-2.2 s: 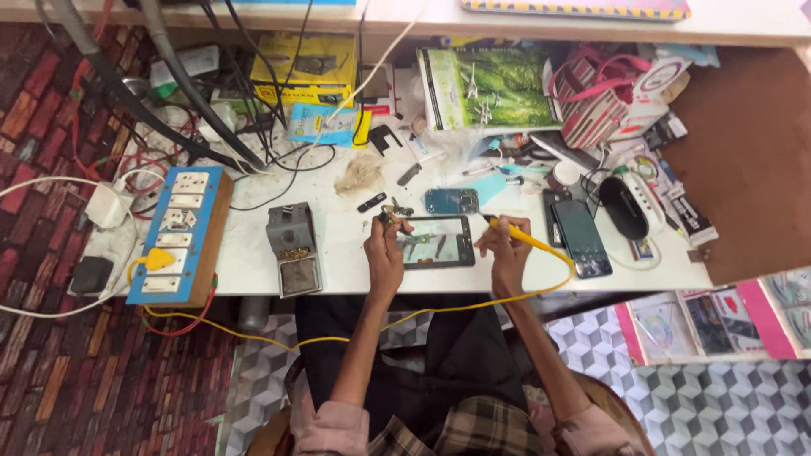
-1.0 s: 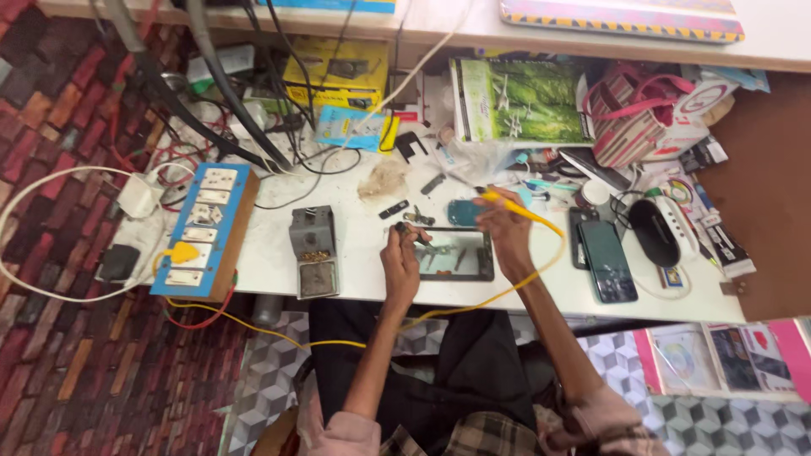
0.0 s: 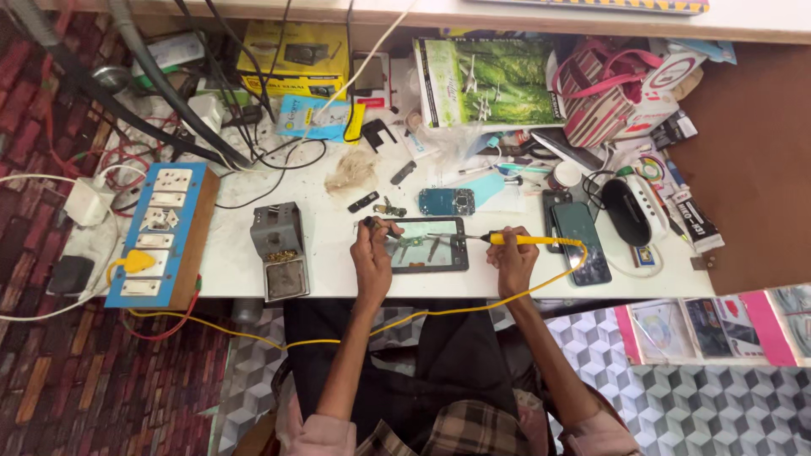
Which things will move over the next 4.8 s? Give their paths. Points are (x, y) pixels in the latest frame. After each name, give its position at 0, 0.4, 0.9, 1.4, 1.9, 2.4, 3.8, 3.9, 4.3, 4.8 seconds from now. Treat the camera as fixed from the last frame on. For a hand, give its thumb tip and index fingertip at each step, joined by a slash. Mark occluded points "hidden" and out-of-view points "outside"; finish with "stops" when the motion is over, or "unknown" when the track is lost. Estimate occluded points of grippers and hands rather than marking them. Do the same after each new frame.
yellow soldering iron: (504, 238) (505, 241) (519, 240) (520, 241) (524, 242) (520, 244) (514, 245) (511, 240) (504, 243) (500, 243)
right hand: (508, 228)/(499, 239) (508, 229)/(499, 240) (526, 230)/(519, 236) (525, 231)/(516, 238) (530, 231)/(517, 238) (527, 233)/(515, 240) (522, 233)/(511, 242) (518, 230)/(507, 240) (510, 230)/(501, 241) (506, 230)/(497, 241)

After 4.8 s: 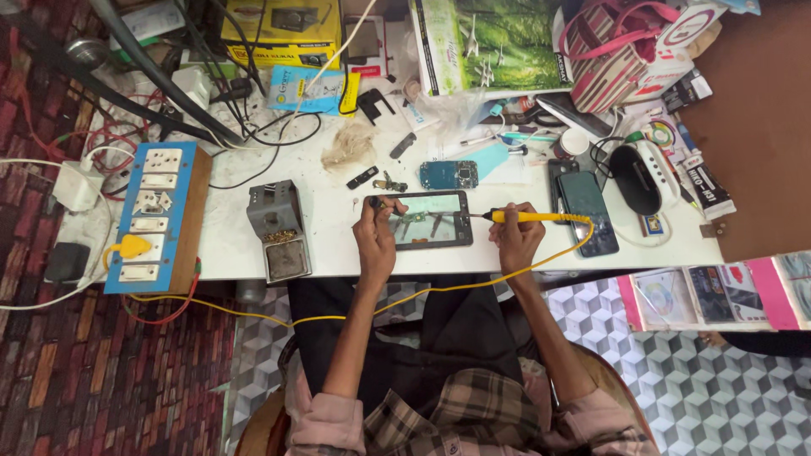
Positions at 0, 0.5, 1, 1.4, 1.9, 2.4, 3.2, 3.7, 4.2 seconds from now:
yellow soldering iron: (506, 217) (490, 206) (494, 199) (487, 210) (490, 226) (546, 225) (503, 202) (512, 218) (507, 219)
right hand: (511, 203)/(502, 215) (481, 195)/(490, 215) (477, 188)/(488, 211) (470, 199)/(484, 222) (472, 213)/(482, 230) (553, 223)/(540, 222) (504, 202)/(497, 193) (516, 205)/(511, 219) (513, 205)/(508, 219)

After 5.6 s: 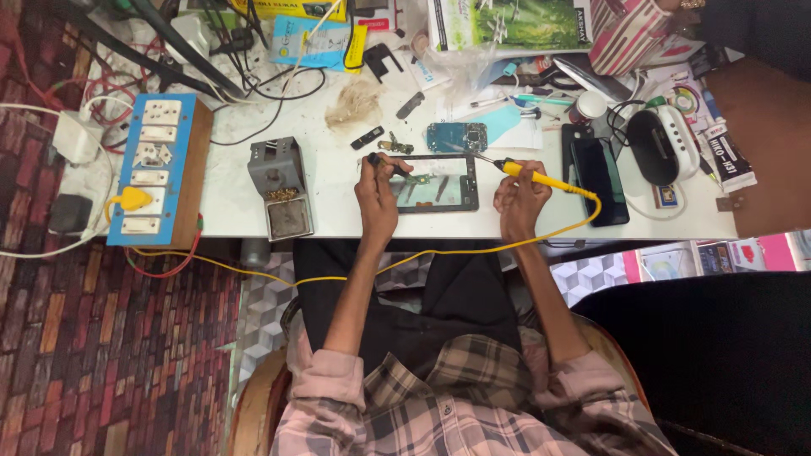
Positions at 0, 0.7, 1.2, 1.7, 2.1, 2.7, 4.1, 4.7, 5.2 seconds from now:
right hand: (528, 164)/(516, 172) (519, 166)/(509, 155) (537, 163)/(519, 162) (527, 173)/(520, 181) (523, 171)/(516, 180) (530, 167)/(519, 176) (524, 168)/(512, 178) stops

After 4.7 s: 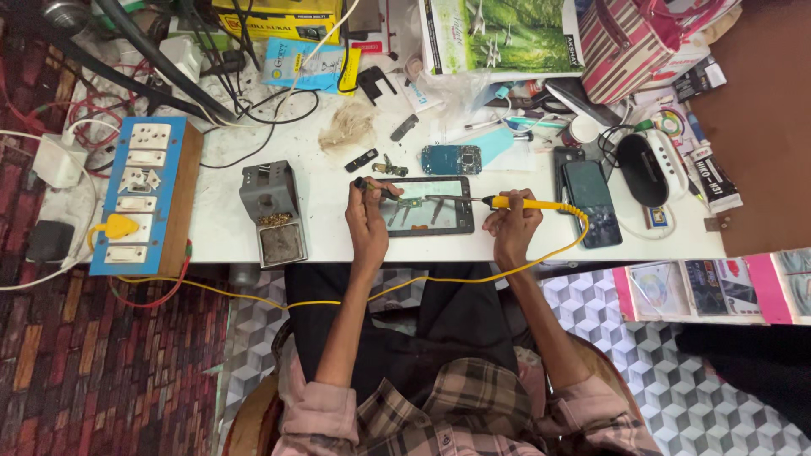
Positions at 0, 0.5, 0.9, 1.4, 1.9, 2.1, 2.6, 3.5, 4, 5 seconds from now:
yellow soldering iron: (507, 203) (507, 202) (499, 199) (490, 190) (487, 185) (484, 181) (521, 196) (510, 202) stops
right hand: (516, 189)/(506, 198) (515, 189)/(505, 200) (500, 184)/(495, 197) (476, 177)/(481, 193) (467, 177)/(480, 193) (463, 171)/(476, 185) (525, 192)/(516, 188) (515, 190)/(509, 200) stops

